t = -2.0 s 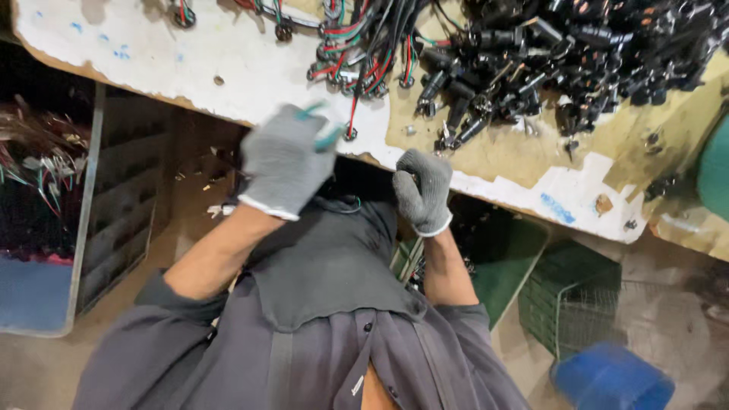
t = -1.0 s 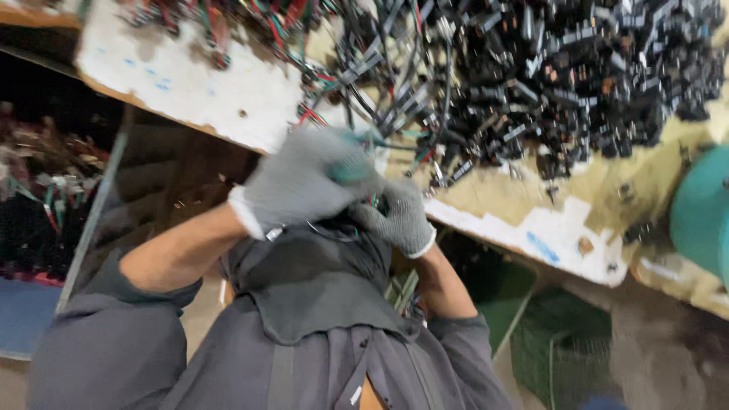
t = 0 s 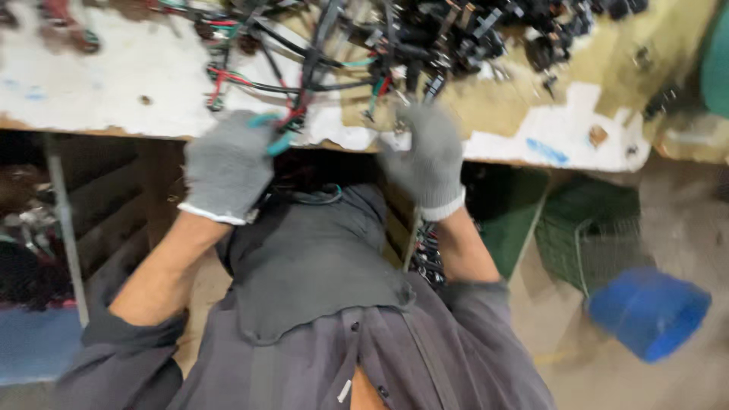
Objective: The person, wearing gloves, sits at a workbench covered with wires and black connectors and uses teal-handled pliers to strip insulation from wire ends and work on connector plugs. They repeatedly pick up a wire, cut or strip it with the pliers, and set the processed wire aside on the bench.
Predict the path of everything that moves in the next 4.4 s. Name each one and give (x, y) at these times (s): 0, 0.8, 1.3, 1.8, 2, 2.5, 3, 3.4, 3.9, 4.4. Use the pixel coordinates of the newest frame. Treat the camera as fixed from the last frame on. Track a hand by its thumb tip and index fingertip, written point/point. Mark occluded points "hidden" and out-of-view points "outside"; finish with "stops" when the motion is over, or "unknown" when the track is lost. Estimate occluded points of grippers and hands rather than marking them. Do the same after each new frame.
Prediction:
teal-handled pliers: (273, 132) (215, 112) (242, 154) (342, 273) (225, 86) (210, 96) (250, 140) (277, 154) (338, 241) (278, 112)
black cable with colored wires: (313, 63) (321, 66) (343, 96) (255, 175) (270, 220) (283, 195) hidden hidden hidden hidden
black cable with colored wires: hidden hidden hidden hidden hidden (236, 36) (339, 89) (323, 92) (188, 198) hidden
black cable with colored wires: hidden hidden hidden hidden hidden hidden hidden hidden (305, 68) (306, 47)
black key switch barrel: (412, 114) (378, 166) (346, 178) hidden hidden hidden hidden hidden hidden hidden
black key switch barrel: hidden hidden hidden hidden hidden (433, 83) (359, 176) (334, 185) hidden hidden
left hand: (271, 138)/(277, 124) (283, 158)/(292, 126) (290, 177)/(288, 145) (347, 288)/(352, 270) (231, 113)/(225, 103) (228, 115)/(220, 95) (302, 173)/(304, 134) (300, 170)/(299, 143) (341, 237)/(341, 223) (262, 127)/(280, 107)
right hand: (374, 139)/(384, 119) (349, 156)/(365, 136) (320, 207)/(329, 156) (319, 229)/(312, 212) (312, 225)/(303, 211) (418, 80)/(441, 79) (326, 198)/(352, 152) (311, 210)/(315, 166) (306, 237)/(303, 214) (395, 60)/(398, 38)

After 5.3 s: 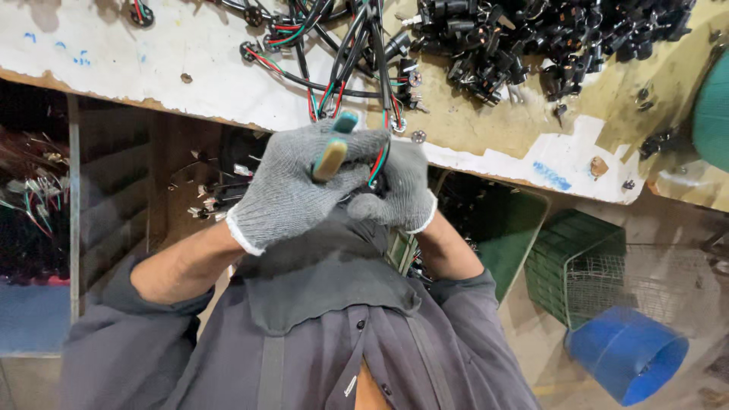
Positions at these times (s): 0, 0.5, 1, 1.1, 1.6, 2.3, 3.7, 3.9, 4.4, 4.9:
teal-handled pliers: (335, 146) (199, 126) (332, 322) (354, 386) (349, 236) (285, 102) (303, 323) (224, 175) (336, 129) (187, 90)
black cable with colored wires: (382, 85) (368, 101) (303, 144) (279, 167) (254, 161) (308, 151) hidden hidden hidden hidden
black cable with colored wires: (330, 90) (330, 90) (330, 90) (330, 90) (330, 90) (348, 104) (296, 156) hidden hidden hidden
black key switch barrel: (377, 182) (359, 182) hidden hidden hidden hidden hidden hidden hidden hidden
left hand: (366, 170)/(379, 132) (303, 178)/(304, 147) (352, 347)/(365, 332) (345, 355)/(365, 340) (337, 265)/(354, 233) (262, 108)/(274, 106) (348, 319)/(368, 308) (316, 193)/(311, 168) (325, 121)/(322, 118) (231, 99)/(222, 87)
right hand: (353, 214)/(346, 152) (325, 205)/(345, 174) (335, 234)/(340, 218) (331, 238)/(334, 222) (320, 249)/(310, 217) (447, 30)/(470, 19) (316, 231)/(319, 206) (339, 159)/(337, 147) (338, 210)/(329, 189) (403, 62)/(401, 45)

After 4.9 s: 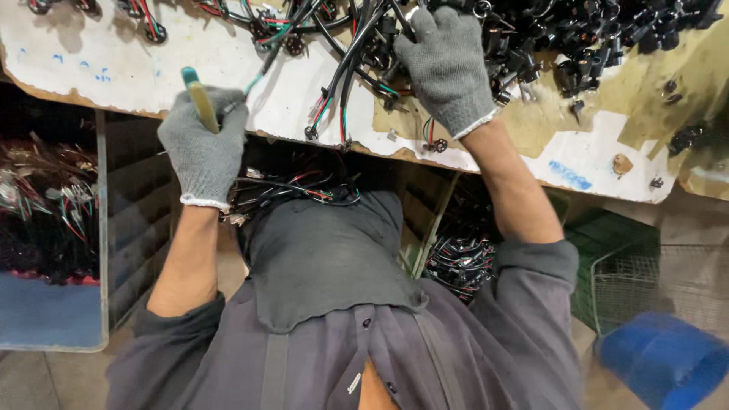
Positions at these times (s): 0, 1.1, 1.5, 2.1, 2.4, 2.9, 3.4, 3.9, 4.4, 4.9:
teal-handled pliers: (200, 100) (227, 84) (273, 139) (150, 207) (340, 338) (312, 128) (249, 103) (236, 79) (330, 138) (217, 105)
black cable with colored wires: (285, 34) (284, 36) (318, 90) (320, 128) (248, 188) hidden hidden hidden hidden hidden
black cable with colored wires: hidden hidden hidden (349, 58) (349, 58) (350, 62) (333, 53) (339, 49) (420, 78) (422, 68)
black key switch barrel: hidden hidden hidden hidden hidden hidden hidden (408, 161) (396, 156) (386, 151)
left hand: (242, 108)/(233, 96) (229, 105)/(230, 77) (315, 165)/(318, 128) (294, 242)/(286, 212) (364, 332)/(367, 310) (330, 136)/(296, 136) (267, 122)/(247, 121) (280, 125)/(271, 125) (348, 158)/(340, 148) (246, 102)/(236, 91)
right hand: (410, 64)/(407, 47) (337, 173)/(353, 150) (332, 198)/(350, 158) (315, 223)/(334, 203) (325, 243)/(323, 223) (332, 222)/(332, 202) (427, 64)/(423, 46) (376, 158)/(403, 138) (344, 195)/(360, 165) (359, 149)/(382, 140)

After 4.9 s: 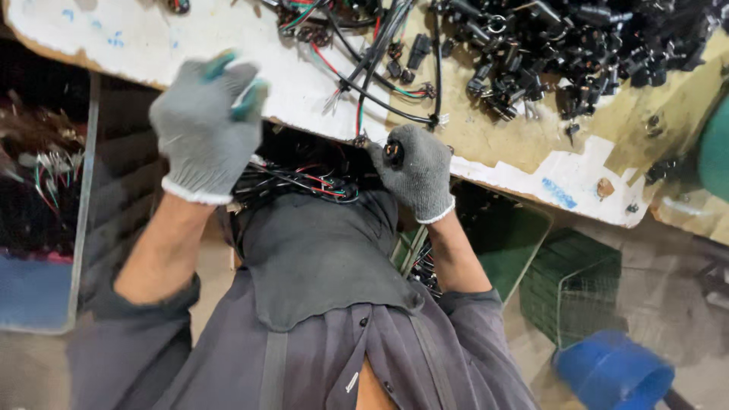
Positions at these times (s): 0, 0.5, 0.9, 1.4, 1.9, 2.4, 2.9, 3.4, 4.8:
teal-handled pliers: (233, 85) (260, 58) (347, 181) (377, 140) (298, 105) (396, 234) (314, 100) (323, 103) (353, 149)
black cable with colored wires: (382, 104) (368, 115) (368, 153) (368, 201) (338, 178) hidden hidden hidden hidden
black cable with colored wires: (371, 63) (371, 63) (371, 63) (371, 63) (371, 63) (371, 63) (371, 63) (381, 61) (390, 107)
black key switch barrel: (393, 151) (407, 183) (407, 189) (398, 190) (386, 179) hidden hidden hidden hidden
black key switch barrel: hidden hidden hidden hidden hidden hidden (497, 108) (516, 145) (384, 191)
left hand: (263, 86)/(255, 74) (281, 74)/(279, 59) (367, 202)/(389, 188) (388, 187)/(403, 153) (348, 161)/(347, 161) (426, 260)/(422, 235) (331, 131)/(327, 117) (316, 116)/(332, 103) (373, 177)/(355, 165)
right hand: (367, 147)/(391, 140) (384, 173)/(401, 170) (375, 226)/(405, 167) (359, 218)/(372, 165) (350, 204)/(368, 178) (326, 239)/(328, 212) (488, 122)/(511, 101) (529, 132)/(526, 127) (350, 209)/(371, 171)

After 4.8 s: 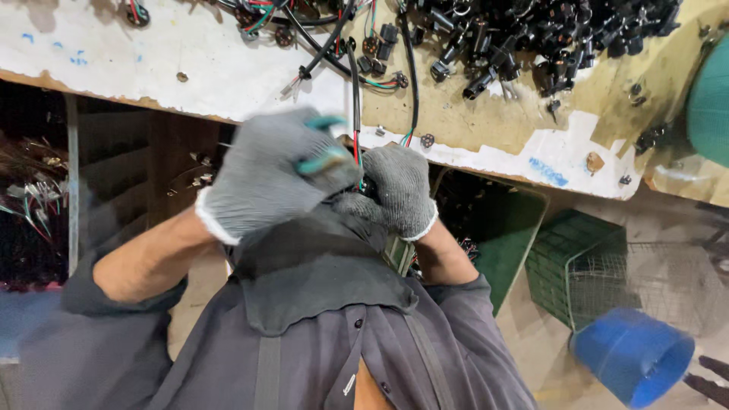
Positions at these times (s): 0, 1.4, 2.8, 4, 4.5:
teal-handled pliers: (323, 143) (306, 94) (186, 101) (309, 65) (296, 63)
black cable with colored wires: hidden (347, 50) (353, 83) hidden hidden
black key switch barrel: hidden (473, 90) (356, 171) hidden hidden
black key switch barrel: hidden hidden hidden (396, 42) (407, 140)
left hand: (346, 169)/(328, 160) (304, 114)/(311, 98) (298, 153)/(293, 125) (316, 99)/(294, 72) (313, 76)/(308, 59)
right hand: (333, 206)/(352, 166) (466, 98)/(482, 82) (328, 184)/(341, 163) (380, 49)/(400, 27) (392, 136)/(397, 130)

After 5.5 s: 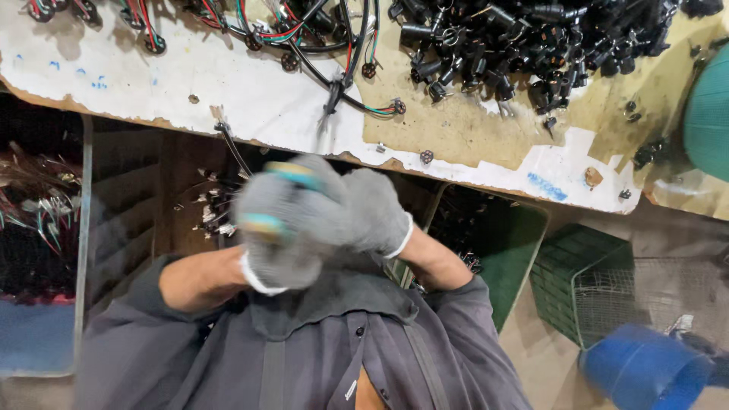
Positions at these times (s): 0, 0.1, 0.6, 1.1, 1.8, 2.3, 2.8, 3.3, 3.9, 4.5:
teal-handled pliers: (277, 199) (330, 286) (269, 22) (308, 126) (319, 147) (323, 273) (334, 70) (271, 105) (325, 147) (332, 332)
black cable with colored wires: (327, 120) (305, 152) hidden hidden hidden hidden hidden hidden hidden hidden
black cable with colored wires: hidden hidden hidden (339, 72) (373, 112) (309, 147) hidden hidden hidden hidden
black cable with colored wires: hidden hidden hidden hidden hidden hidden hidden (302, 49) (367, 96) (296, 168)
black key switch barrel: hidden hidden hidden (438, 67) (367, 185) hidden hidden hidden hidden hidden
black key switch barrel: hidden hidden hidden hidden hidden hidden hidden (475, 100) (365, 186) hidden
left hand: (324, 268)/(337, 238) (355, 310)/(376, 284) (272, 38)/(255, 38) (296, 137)/(307, 126) (360, 170)/(365, 142) (351, 323)/(374, 292) (333, 93)/(322, 93) (279, 121)/(278, 110) (352, 174)/(357, 145) (356, 337)/(372, 302)
right hand: (320, 218)/(327, 196) (318, 231)/(320, 206) (385, 134)/(386, 108) (427, 72)/(442, 52) (338, 213)/(341, 148) (321, 235)/(321, 204) (413, 84)/(438, 73) (451, 86)/(478, 68) (338, 212)/(346, 152) (332, 244)/(333, 222)

